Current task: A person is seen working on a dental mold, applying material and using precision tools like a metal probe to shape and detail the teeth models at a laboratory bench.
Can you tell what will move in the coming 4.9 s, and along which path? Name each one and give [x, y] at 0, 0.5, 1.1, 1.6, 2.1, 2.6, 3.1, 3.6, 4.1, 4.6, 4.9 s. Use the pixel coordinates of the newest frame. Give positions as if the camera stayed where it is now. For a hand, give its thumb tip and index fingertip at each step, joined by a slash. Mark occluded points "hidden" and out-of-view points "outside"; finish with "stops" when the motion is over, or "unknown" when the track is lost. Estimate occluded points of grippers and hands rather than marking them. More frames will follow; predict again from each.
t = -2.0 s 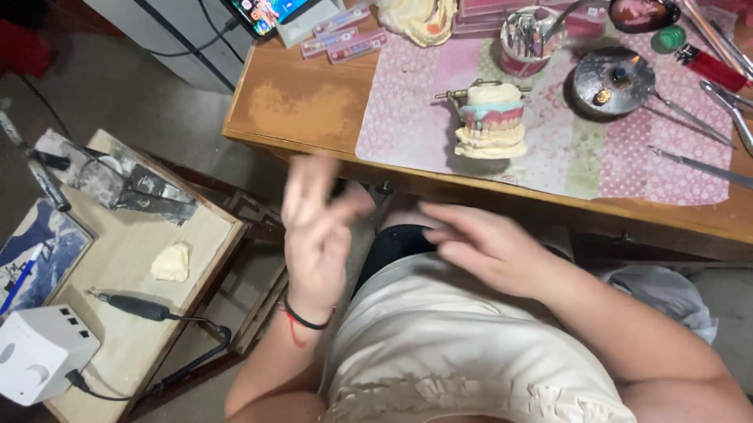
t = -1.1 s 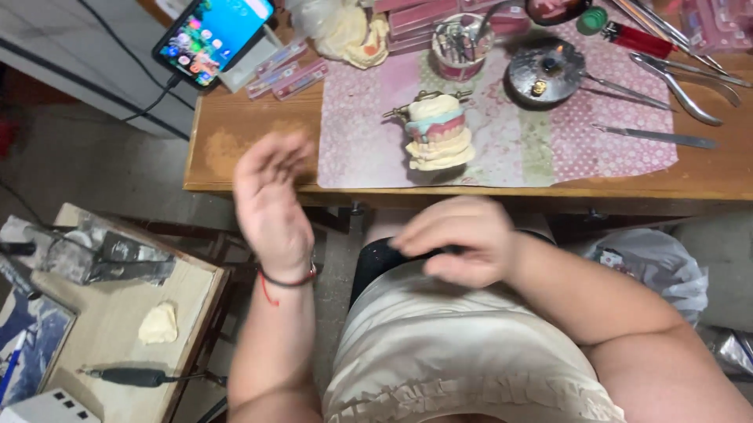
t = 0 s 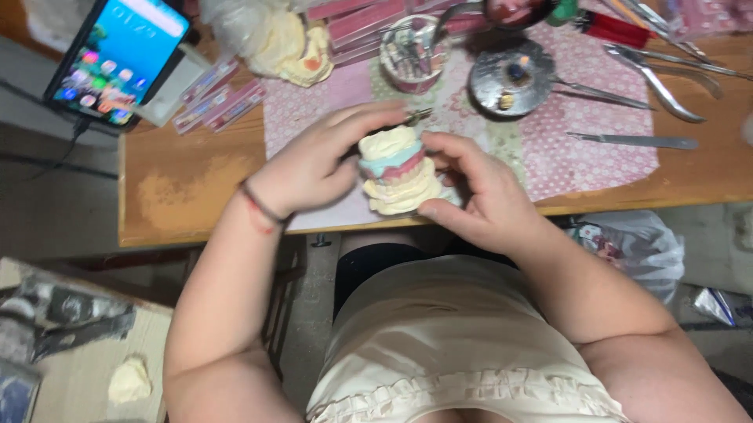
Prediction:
long double-ended metal wax carver: [688, 63] [688, 63] [681, 59] [670, 62] [663, 119] [611, 156] [538, 186] [519, 214] [524, 150] [534, 133] [533, 133]
left hand: [364, 161]/[404, 114] [410, 193]/[384, 124] [410, 192]/[385, 122] [416, 188]/[392, 118] [411, 199]/[384, 132] [411, 205]/[389, 134] [410, 203]/[390, 134] [415, 197]/[390, 134] [414, 196]/[389, 133] [437, 229]/[389, 130] [423, 181]/[390, 131]
right hand: [421, 208]/[427, 138] [576, 111]/[577, 101] [691, 66]/[687, 41] [692, 80]/[679, 57] [672, 111]/[664, 103] [536, 163]/[567, 149] [460, 182]/[479, 173] [449, 190]/[469, 190] [443, 169]/[460, 163] [441, 163]/[456, 156] [439, 166]/[457, 157]

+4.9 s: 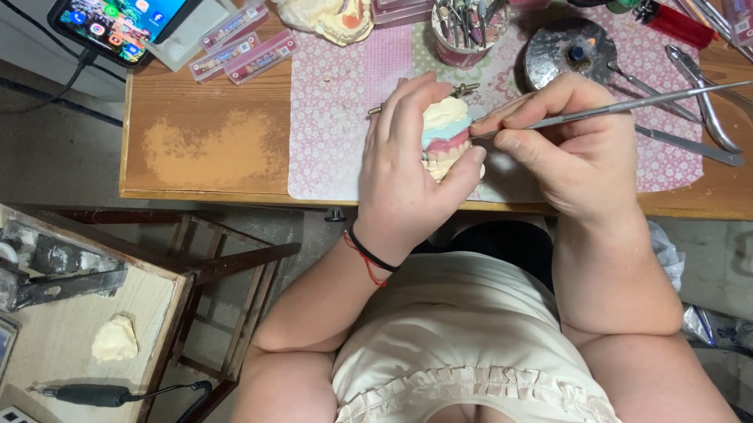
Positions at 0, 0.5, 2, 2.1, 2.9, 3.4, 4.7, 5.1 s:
long double-ended metal wax carver: [612, 108] [617, 152] [540, 221] [565, 217] [522, 235] [545, 226] [508, 235] [552, 217]
left hand: [475, 151]/[446, 91] [472, 152]/[446, 95] [483, 187]/[434, 99] stops
right hand: [496, 136]/[518, 128] [523, 147]/[536, 139] [512, 197]/[502, 183] [532, 180]/[523, 171] [506, 207]/[500, 195] [522, 194]/[518, 184] [493, 212]/[492, 199] [528, 177]/[523, 160]

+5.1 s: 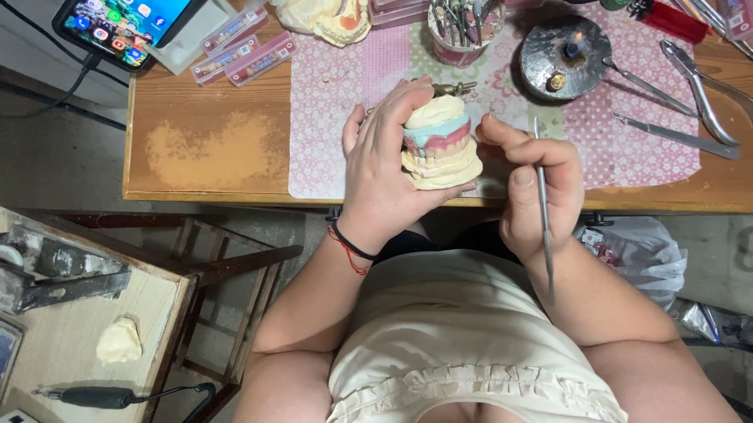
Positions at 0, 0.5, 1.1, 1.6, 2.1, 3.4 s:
long double-ended metal wax carver: [545, 211] [554, 209] [547, 236] [542, 223] [604, 181] [601, 154]
right hand: [520, 172]/[516, 156] [530, 165]/[520, 139] [466, 211]/[479, 206] [449, 193]/[468, 202] [505, 169]/[542, 169] [502, 155]/[533, 146]

